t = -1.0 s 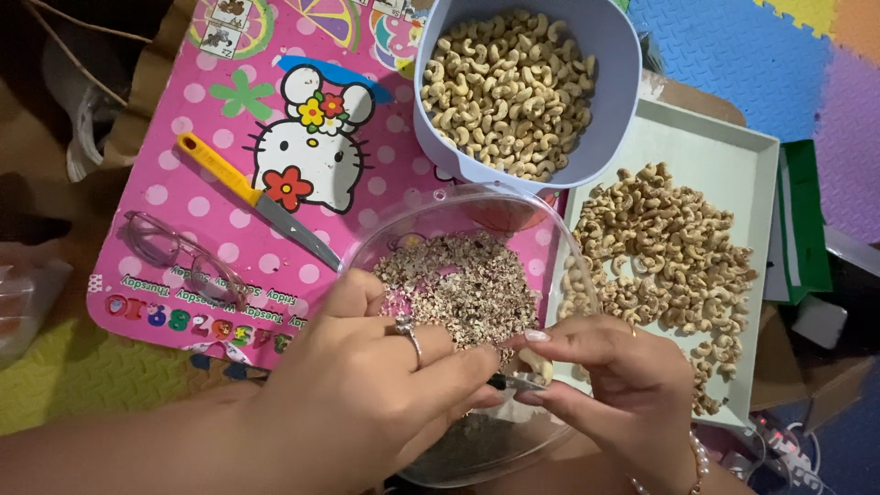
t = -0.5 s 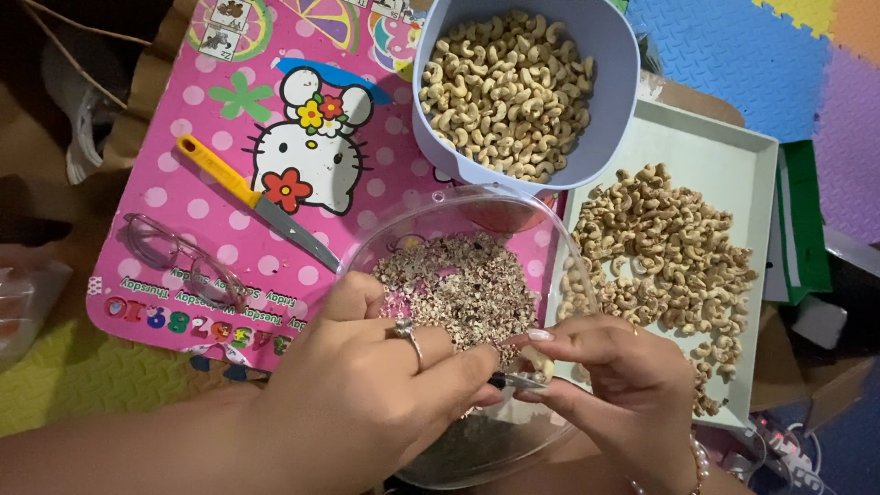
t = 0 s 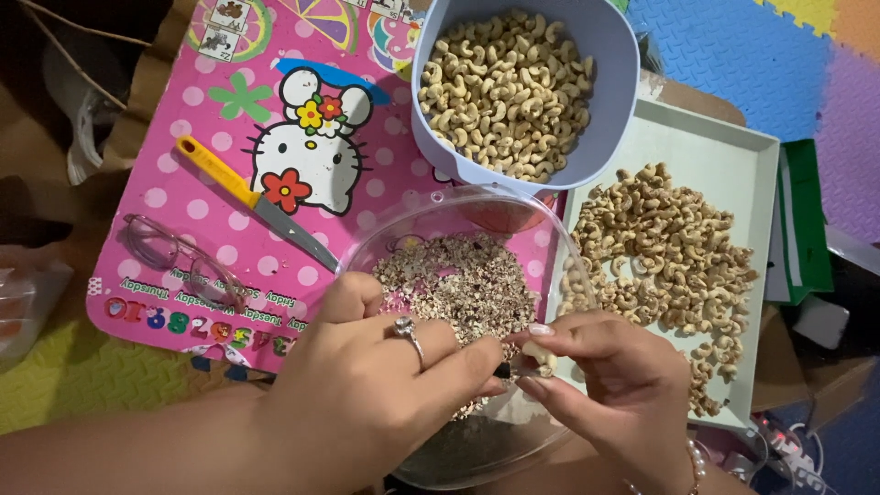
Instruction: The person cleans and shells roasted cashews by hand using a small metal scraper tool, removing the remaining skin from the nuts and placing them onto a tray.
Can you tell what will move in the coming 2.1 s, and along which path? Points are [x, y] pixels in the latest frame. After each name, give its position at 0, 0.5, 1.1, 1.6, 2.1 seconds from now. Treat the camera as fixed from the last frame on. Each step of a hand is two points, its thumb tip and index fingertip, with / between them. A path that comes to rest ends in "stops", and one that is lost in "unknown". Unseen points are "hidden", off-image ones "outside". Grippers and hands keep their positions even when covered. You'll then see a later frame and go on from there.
small metal scraper with black handle: [506, 370] [516, 362] [516, 346] [513, 424] [495, 451]
pale cashew nut: [538, 356] [550, 343] [559, 340] [544, 390] [534, 411]
left hand: [509, 376]/[500, 341] [516, 371]/[511, 338] [501, 360]/[502, 332] [496, 432]/[492, 409] [478, 467]/[464, 435]
right hand: [526, 379]/[537, 339] [538, 373]/[556, 333] [536, 373]/[562, 326] [532, 421]/[540, 362] [518, 442]/[529, 389]

